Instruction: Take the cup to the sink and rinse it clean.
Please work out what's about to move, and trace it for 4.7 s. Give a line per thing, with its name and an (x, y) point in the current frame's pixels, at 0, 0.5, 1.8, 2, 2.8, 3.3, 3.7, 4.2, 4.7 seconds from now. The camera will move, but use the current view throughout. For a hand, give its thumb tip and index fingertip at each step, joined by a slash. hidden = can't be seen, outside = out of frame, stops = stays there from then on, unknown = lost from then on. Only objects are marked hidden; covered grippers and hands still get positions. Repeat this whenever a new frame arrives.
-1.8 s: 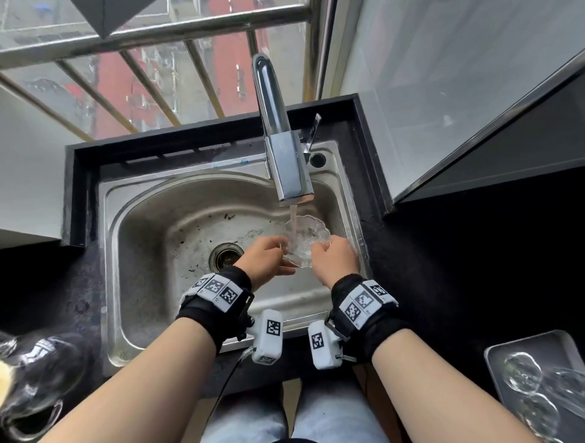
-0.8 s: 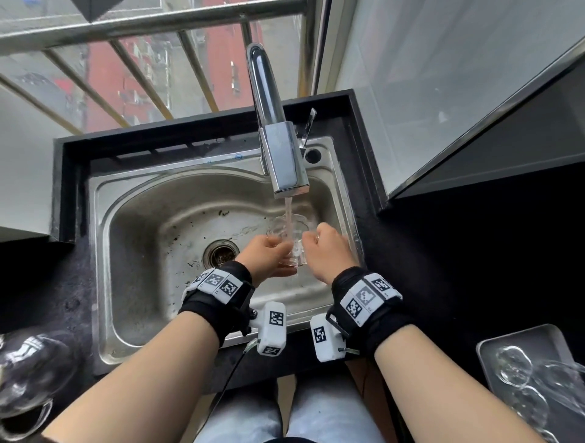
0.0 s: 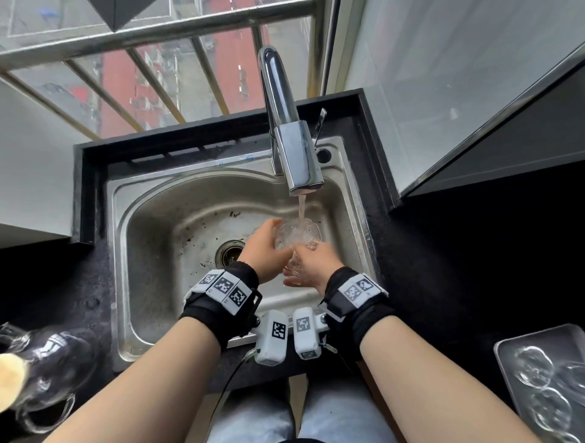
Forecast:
scalloped glass cup: (296, 236) (288, 230) (269, 226) (278, 229) (275, 240) (266, 238) (267, 226) (271, 204) (245, 222)
glass cup lid: (298, 259) (291, 261) (288, 241) (298, 247) (305, 246) (308, 229) (310, 211) (308, 203) (304, 205)
left hand: (291, 249)/(283, 221) (285, 254)/(277, 217) (285, 253)/(261, 221) (299, 261)/(274, 228) (286, 273)/(268, 232) (268, 271)/(262, 227) (272, 258)/(269, 219) (274, 235)/(275, 202) (252, 246)/(243, 210)
right hand: (291, 248)/(290, 252) (278, 250)/(275, 254) (290, 236)/(280, 249) (295, 234)/(291, 252) (305, 239)/(309, 225) (308, 216)/(308, 215) (309, 215)/(302, 195) (308, 182)/(299, 185) (285, 213)/(304, 189)

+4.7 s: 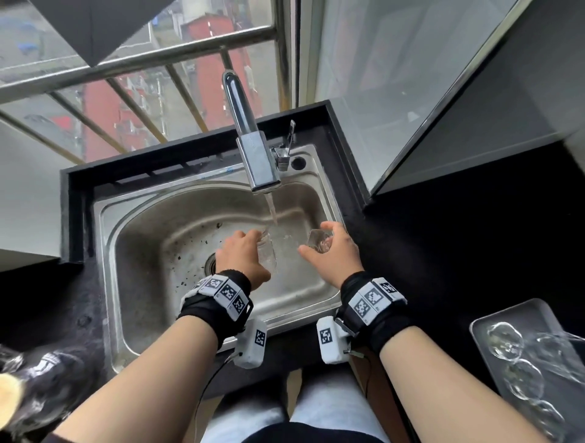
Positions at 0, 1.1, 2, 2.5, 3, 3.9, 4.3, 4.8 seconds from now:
scalloped glass cup: (261, 250) (283, 234) (278, 247) (279, 285) (296, 305) (458, 375) outside outside
glass cup lid: (320, 240) (371, 173) (385, 189) (311, 290) (311, 321) (482, 387) outside outside
chrome faucet lever: (291, 135) (366, 146) (355, 166) (325, 213) (325, 213) hidden hidden hidden
left hand: (267, 274)/(261, 239) (281, 261)/(267, 213) (280, 277)/(266, 236) (270, 322)/(279, 271) (289, 346)/(306, 290) (445, 422)/(461, 355) outside outside
right hand: (302, 247)/(321, 224) (366, 181)/(379, 147) (345, 212)/(360, 153) (288, 314)/(313, 274) (284, 345)/(315, 312) (490, 396)/(504, 381) outside outside

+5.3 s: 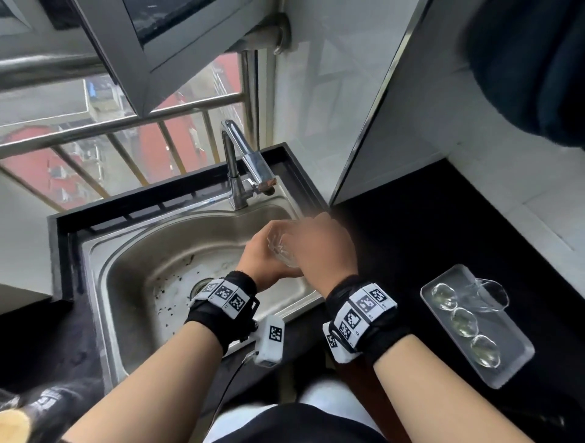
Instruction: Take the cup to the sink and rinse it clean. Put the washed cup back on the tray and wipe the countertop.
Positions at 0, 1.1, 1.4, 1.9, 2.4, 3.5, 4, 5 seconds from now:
scalloped glass cup: (282, 245) (284, 263) (281, 274) (308, 282) (311, 278) (325, 237) stops
glass cup lid: (283, 242) (286, 260) (282, 272) (308, 278) (312, 275) (326, 233) stops
grey tray with glassware: (477, 324) (477, 324) (477, 324) (477, 324) (477, 324) (291, 237) (303, 247) (355, 200)
left hand: (308, 272)/(294, 230) (297, 293)/(292, 252) (290, 303)/(291, 266) (267, 287)/(277, 275) (262, 278)/(274, 274) (266, 265)/(249, 237) (266, 270)/(257, 254) (299, 223)/(293, 204)
right hand: (289, 236)/(307, 236) (271, 289)/(296, 240) (273, 297)/(301, 246) (304, 309)/(331, 260) (319, 307)/(320, 268) (308, 277)/(338, 260) (323, 294)/(348, 287) (359, 245)/(386, 240)

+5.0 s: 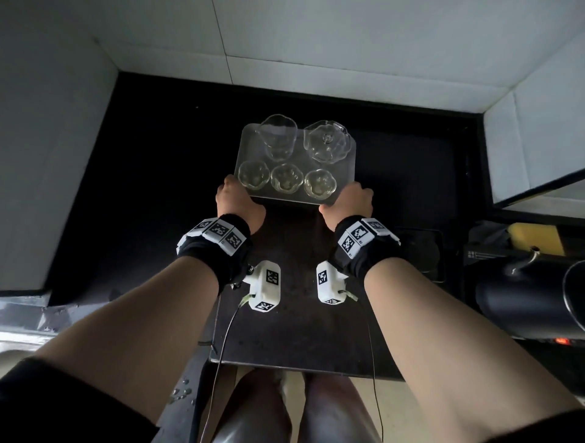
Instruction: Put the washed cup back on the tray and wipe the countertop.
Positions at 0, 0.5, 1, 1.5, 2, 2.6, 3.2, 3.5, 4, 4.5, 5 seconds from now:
grey tray with glassware: (295, 164) (302, 142) (159, 205) stops
black square tea tin: (419, 256) (419, 256) (398, 244) (378, 233) (374, 201) (366, 193) (224, 185) stops
grey cloth: (488, 235) (488, 235) (488, 235) (488, 235) (488, 235) (488, 235) (488, 235) (381, 242) (363, 244) (344, 245) (252, 272)
left hand: (251, 208)/(238, 190) (258, 187)/(249, 170) (263, 180)/(256, 188) (323, 211)/(326, 214) (318, 220)/(325, 220) (313, 219)/(318, 221) (281, 239)/(290, 239) (252, 247)/(260, 246) (223, 263)/(233, 261) (257, 259)/(272, 260) (185, 282)/(206, 277)
right hand: (322, 210)/(348, 196) (338, 183)/(358, 169) (330, 178)/(336, 154) (347, 246)/(384, 217) (347, 212)/(384, 188) (345, 209)/(370, 189) (352, 243)/(378, 247) (328, 246)/(360, 249) (313, 253)/(327, 253) (302, 262)/(310, 258) (255, 284)/(256, 259)

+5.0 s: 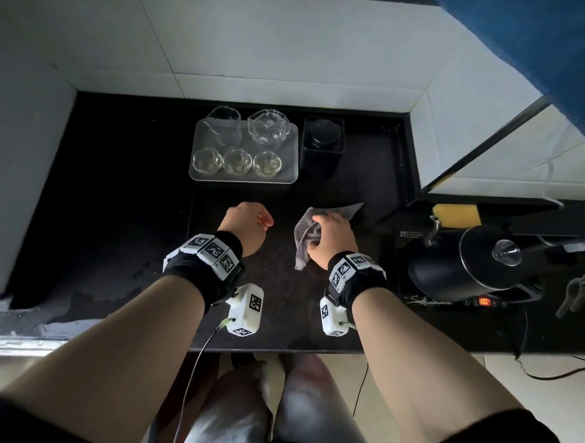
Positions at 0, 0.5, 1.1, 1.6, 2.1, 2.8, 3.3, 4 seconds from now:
grey cloth: (317, 228) (213, 220) (231, 211) (187, 230) (124, 184) (12, 191) hidden hidden
left hand: (253, 222)/(273, 222) (186, 235)/(205, 226) (187, 237)/(207, 224) (179, 244)/(198, 229) (132, 222)/(137, 204) (159, 152)/(182, 139) outside outside
right hand: (314, 242)/(317, 217) (248, 256)/(234, 241) (281, 232)/(268, 217) (252, 252)/(259, 251) (208, 198)/(208, 189) (223, 176)/(225, 172) outside outside

